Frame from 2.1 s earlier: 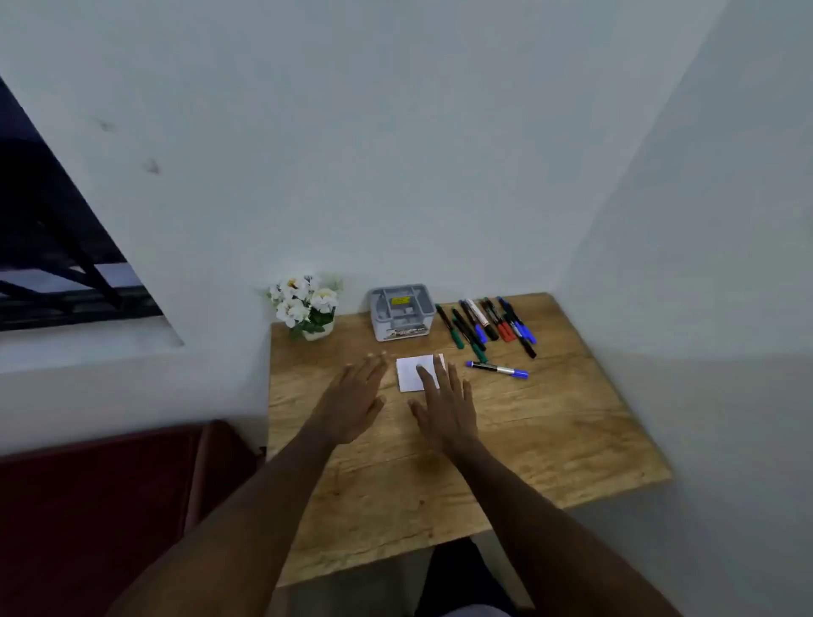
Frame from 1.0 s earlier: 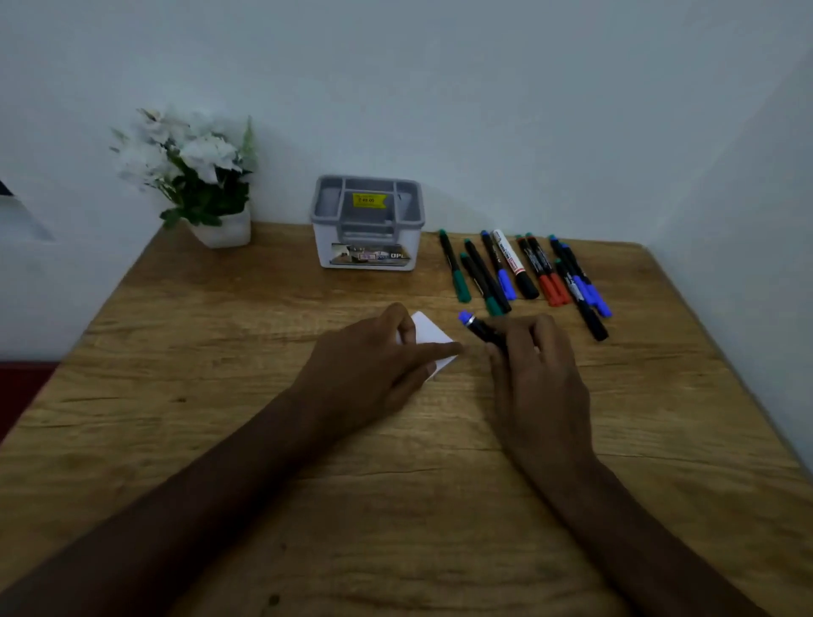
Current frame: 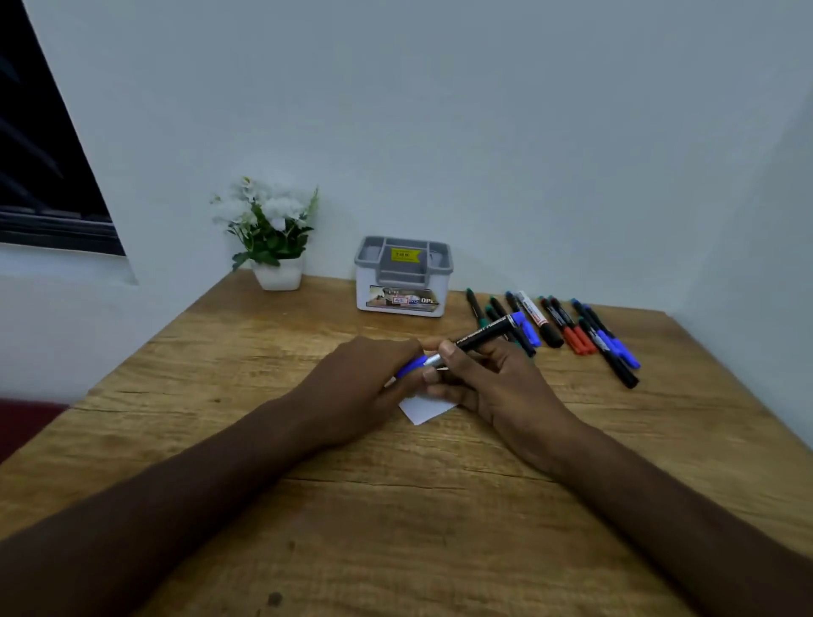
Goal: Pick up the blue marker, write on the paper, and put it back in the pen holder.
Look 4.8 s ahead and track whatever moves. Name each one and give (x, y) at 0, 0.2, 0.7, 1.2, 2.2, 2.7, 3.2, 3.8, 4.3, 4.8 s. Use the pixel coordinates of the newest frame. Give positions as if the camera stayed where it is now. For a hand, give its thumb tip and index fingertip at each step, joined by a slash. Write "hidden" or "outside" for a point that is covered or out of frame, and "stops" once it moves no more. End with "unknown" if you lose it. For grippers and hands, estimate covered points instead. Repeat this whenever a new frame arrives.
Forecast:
blue marker: (455, 347) (460, 348) (493, 329) (481, 335) (455, 365) (459, 362) (464, 359) stops
blue marker cap: (410, 368) (415, 353) (398, 336) (386, 340) (374, 340) stops
left hand: (428, 369)/(419, 373) (419, 358)/(413, 366) (404, 340)/(409, 367) (418, 406)/(402, 364) (390, 391)/(389, 357) (386, 389)/(386, 354) (388, 387)/(389, 351) stops
right hand: (447, 345)/(425, 345) (453, 344)/(422, 347) (492, 315)/(457, 329) (470, 324)/(447, 342) (419, 378)/(416, 377) (419, 374)/(419, 373) (424, 370)/(423, 366) (427, 368)/(427, 368) (429, 366)/(428, 363) (432, 362)/(433, 361)

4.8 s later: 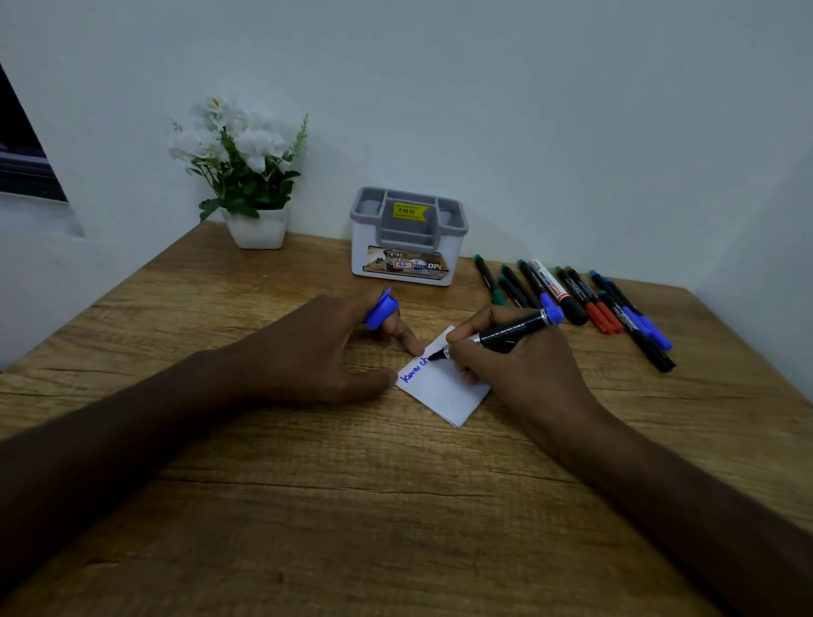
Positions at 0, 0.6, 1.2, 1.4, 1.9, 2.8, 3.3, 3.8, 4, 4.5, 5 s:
blue marker: (493, 337) (496, 333) (504, 330) (503, 329) (518, 309) (467, 316) (417, 256) (373, 80) (402, 122) (421, 206) (409, 193)
blue marker cap: (381, 310) (382, 311) (384, 318) (384, 316) (395, 320) (407, 330) (389, 298) (385, 151) (407, 184) hidden hidden
left hand: (402, 373)/(401, 325) (400, 372)/(397, 327) (404, 369)/(408, 335) (406, 372)/(407, 335) (399, 326)/(409, 341) (416, 336)/(411, 338) (399, 306)/(414, 299) (391, 130)/(376, 144) (415, 168)/(393, 166) (421, 221)/(407, 210) (433, 200)/(386, 183)
right hand: (451, 343)/(451, 341) (454, 341)/(455, 340) (467, 338)/(465, 331) (467, 336)/(467, 331) (500, 307)/(480, 302) (450, 315)/(443, 319) (446, 381)/(439, 349) (434, 390)/(430, 346) stops

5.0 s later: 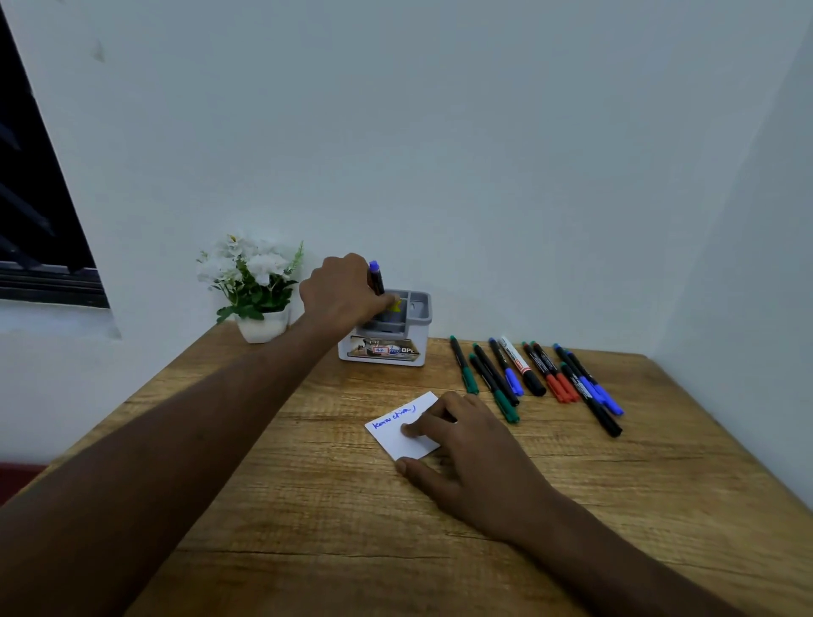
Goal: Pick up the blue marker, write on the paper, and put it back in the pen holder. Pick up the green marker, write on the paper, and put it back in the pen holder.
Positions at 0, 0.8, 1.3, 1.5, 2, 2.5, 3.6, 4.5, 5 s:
green marker: (464, 364) (464, 364) (463, 391) (473, 348) (452, 396) (475, 374) (480, 385) (484, 380) (495, 385)
green marker cap: (470, 380) (481, 399) (488, 411) (468, 410) (409, 409) (392, 395) stops
left hand: (402, 295)/(364, 283) (401, 438)/(412, 409) (416, 452)/(417, 389) (420, 451)/(423, 395) (402, 410)/(398, 423) (413, 457)/(402, 422) (414, 460)/(386, 428) (416, 456)/(387, 428) (393, 438)/(388, 421)
right hand: (397, 459)/(399, 418) (453, 392)/(450, 383) (477, 400)/(475, 378) (471, 382)/(463, 373) (429, 398)/(409, 398) (455, 369)/(440, 386) (445, 395)/(443, 403) stops

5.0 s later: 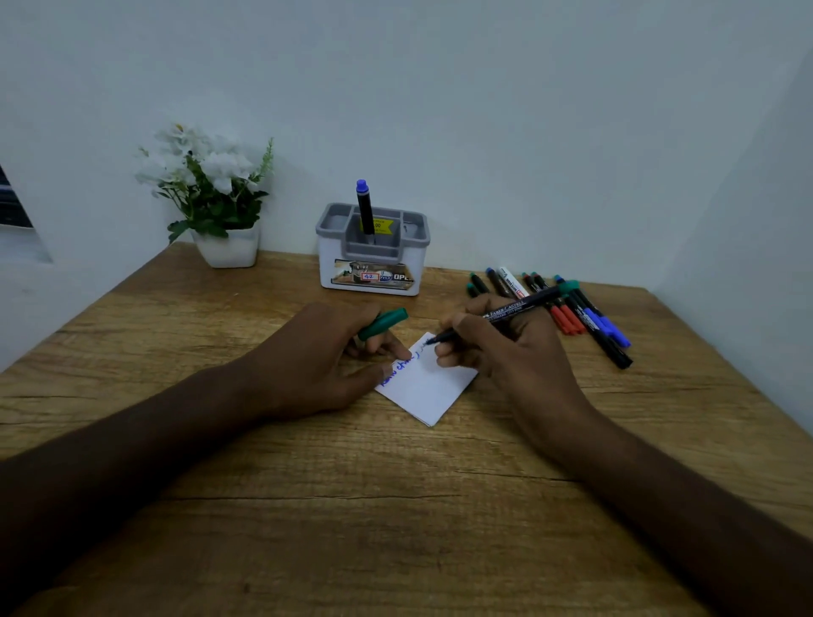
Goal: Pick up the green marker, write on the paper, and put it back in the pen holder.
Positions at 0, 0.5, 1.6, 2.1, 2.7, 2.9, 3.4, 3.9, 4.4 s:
green marker: (502, 313) (452, 343) (464, 335) (468, 331) (508, 315) (504, 307) (458, 327) (454, 321) (394, 273)
green marker cap: (382, 323) (384, 323) (382, 323) (382, 322) (386, 328) (390, 328) (401, 337) (404, 339) hidden
left hand: (390, 369)/(384, 351) (398, 370)/(386, 346) (395, 371)/(388, 342) (394, 372)/(388, 342) (404, 343)/(390, 357) (400, 329)/(411, 356) (404, 342)/(397, 356) (414, 343)/(407, 349) (388, 293)/(391, 281)
right hand: (458, 321)/(450, 328) (405, 365)/(406, 367) (422, 363)/(420, 359) (429, 356)/(428, 352) (466, 326)/(454, 323) (473, 309)/(458, 310) (424, 335)/(422, 332) (418, 322)/(421, 339) (403, 346)/(412, 345)

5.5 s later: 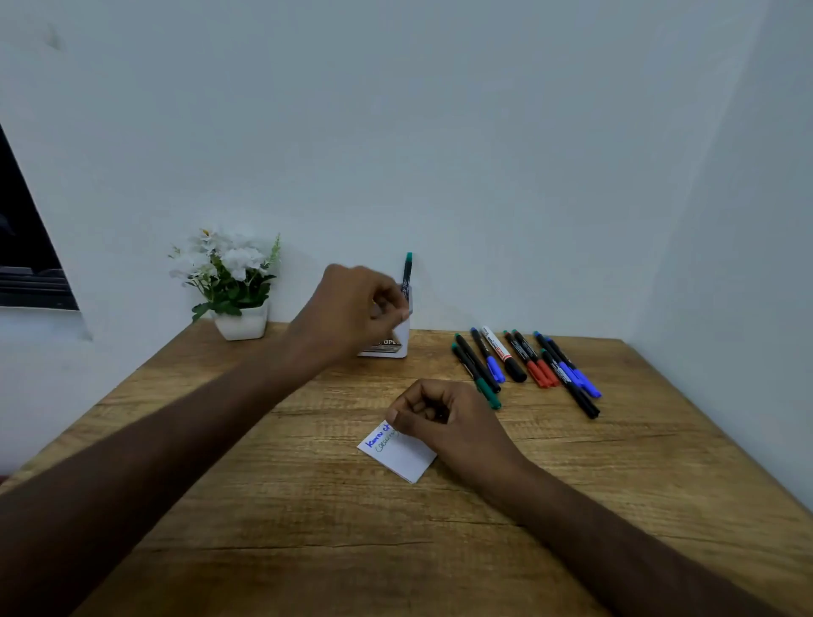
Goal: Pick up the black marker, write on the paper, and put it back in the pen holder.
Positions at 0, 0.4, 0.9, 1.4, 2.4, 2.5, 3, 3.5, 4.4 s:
green marker: (475, 375) (475, 375) (475, 375) (465, 381) (428, 396) (424, 397) (435, 378) (453, 381) (441, 386)
green marker cap: (489, 394) (489, 394) (489, 394) (483, 396) (384, 408) (379, 408) (363, 397) (349, 395) (350, 399)
left hand: (402, 314)/(399, 313) (392, 449)/(401, 416) (400, 454)/(409, 400) (396, 459)/(424, 403) (382, 417)/(386, 403) (381, 415)/(382, 409) (374, 398)/(377, 420) (393, 462)/(382, 404) (391, 463)/(378, 409)
right hand: (390, 409)/(392, 418) (408, 400)/(406, 398) (479, 385)/(479, 372) (474, 394)/(476, 377) (413, 388)/(389, 393) (413, 385)/(384, 394) (443, 353)/(400, 373) (425, 402)/(423, 398) (415, 404)/(413, 403)

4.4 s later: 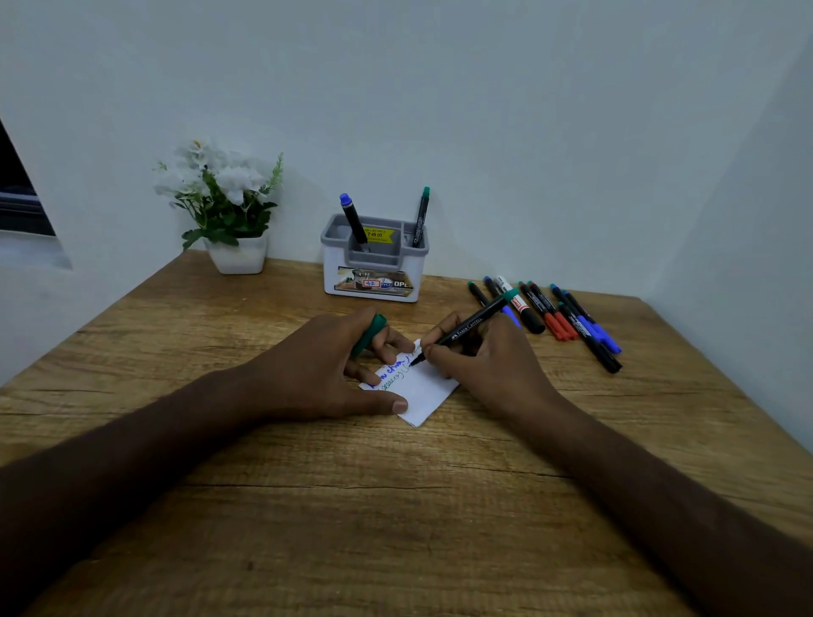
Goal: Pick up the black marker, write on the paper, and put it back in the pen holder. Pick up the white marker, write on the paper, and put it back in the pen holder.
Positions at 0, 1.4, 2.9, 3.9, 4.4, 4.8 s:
green marker: (465, 328) (478, 321) (466, 311) (322, 155) (329, 216) (329, 227)
green marker cap: (370, 333) (370, 335) (388, 339) (341, 204) hidden hidden
left hand: (407, 406)/(392, 351) (409, 405)/(398, 354) (398, 349)/(392, 363) (335, 174)/(333, 167) (335, 202)/(319, 203) (399, 372)/(418, 350)
right hand: (431, 348)/(429, 346) (442, 337)/(439, 333) (445, 317)/(442, 311) (400, 338)/(401, 347) (408, 340)/(405, 350) (450, 310)/(443, 317)

